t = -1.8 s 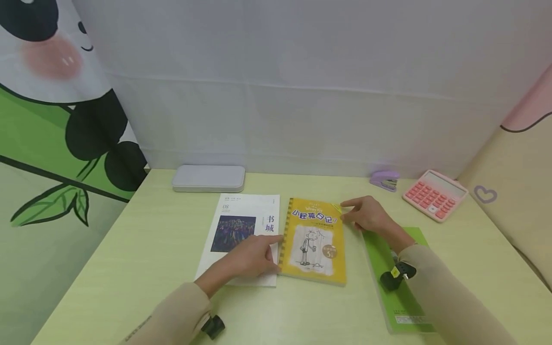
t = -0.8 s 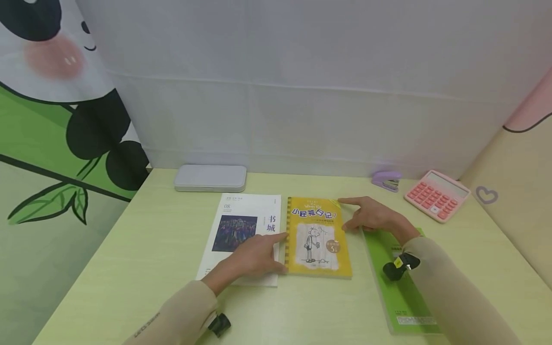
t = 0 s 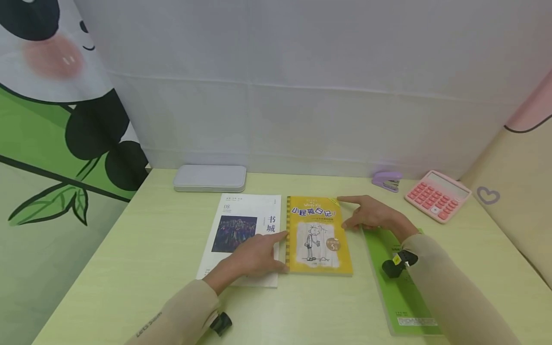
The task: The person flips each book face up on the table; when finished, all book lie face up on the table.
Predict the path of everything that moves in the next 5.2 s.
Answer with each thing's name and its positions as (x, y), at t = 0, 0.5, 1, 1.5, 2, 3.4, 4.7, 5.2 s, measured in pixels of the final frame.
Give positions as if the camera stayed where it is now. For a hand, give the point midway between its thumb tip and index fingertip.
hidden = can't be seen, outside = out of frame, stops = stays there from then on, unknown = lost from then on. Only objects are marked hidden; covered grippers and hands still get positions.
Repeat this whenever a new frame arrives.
left hand: (281, 250) (281, 250) (281, 250) (285, 245) (297, 252) (352, 284) stops
right hand: (332, 212) (331, 211) (333, 209) (370, 210) (404, 232) (419, 249) (430, 243) (430, 244)

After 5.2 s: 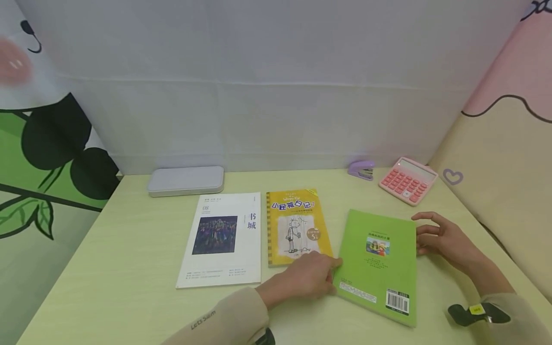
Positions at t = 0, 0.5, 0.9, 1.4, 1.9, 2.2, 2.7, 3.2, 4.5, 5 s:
green book: (378, 264) (378, 264) (380, 264) (381, 260) (382, 255) (381, 255) (381, 250) (372, 235) (353, 226) (343, 230)
left hand: (331, 275) (331, 276) (332, 282) (334, 288) (334, 289) (333, 289) (333, 283) (321, 273) (299, 225) (292, 228)
right hand: (405, 228) (399, 228) (402, 227) (407, 224) (409, 222) (409, 223) (406, 222) (406, 215) (393, 203) (383, 210)

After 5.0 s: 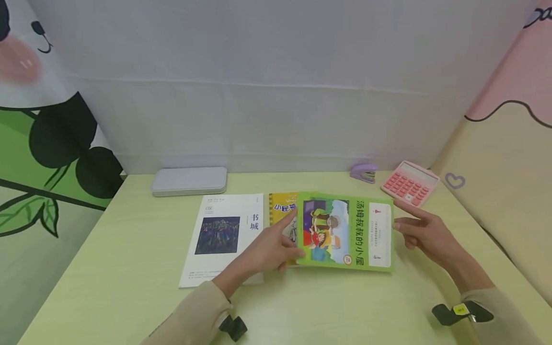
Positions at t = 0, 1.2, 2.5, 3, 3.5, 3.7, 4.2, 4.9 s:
green book: (344, 232) (337, 240) stops
left hand: (294, 229) (286, 235) (286, 237) (284, 236) (281, 210) (284, 209) (285, 209) (283, 217)
right hand: (385, 212) (369, 224) (369, 229) (368, 234) (374, 251) (374, 256) (373, 260) (379, 251)

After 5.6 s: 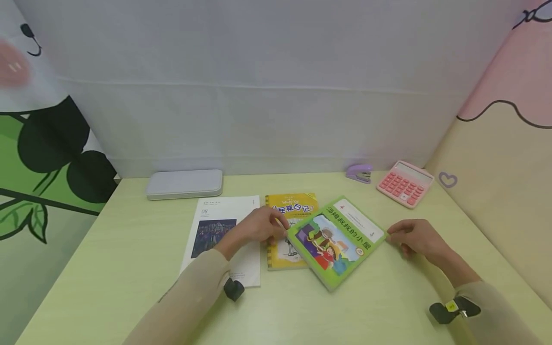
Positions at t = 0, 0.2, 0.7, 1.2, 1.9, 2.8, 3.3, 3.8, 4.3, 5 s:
green book: (336, 241) (336, 242) (339, 241) (340, 239) (345, 238) (353, 237) (356, 235) (358, 233) stops
left hand: (280, 232) (281, 233) (286, 235) (292, 238) (303, 240) (312, 244) (319, 242) (324, 241) (329, 248) (330, 248)
right hand: (379, 237) (380, 237) (377, 233) (370, 232) (369, 229) (372, 228) (374, 226) (376, 226) (379, 229) (381, 228)

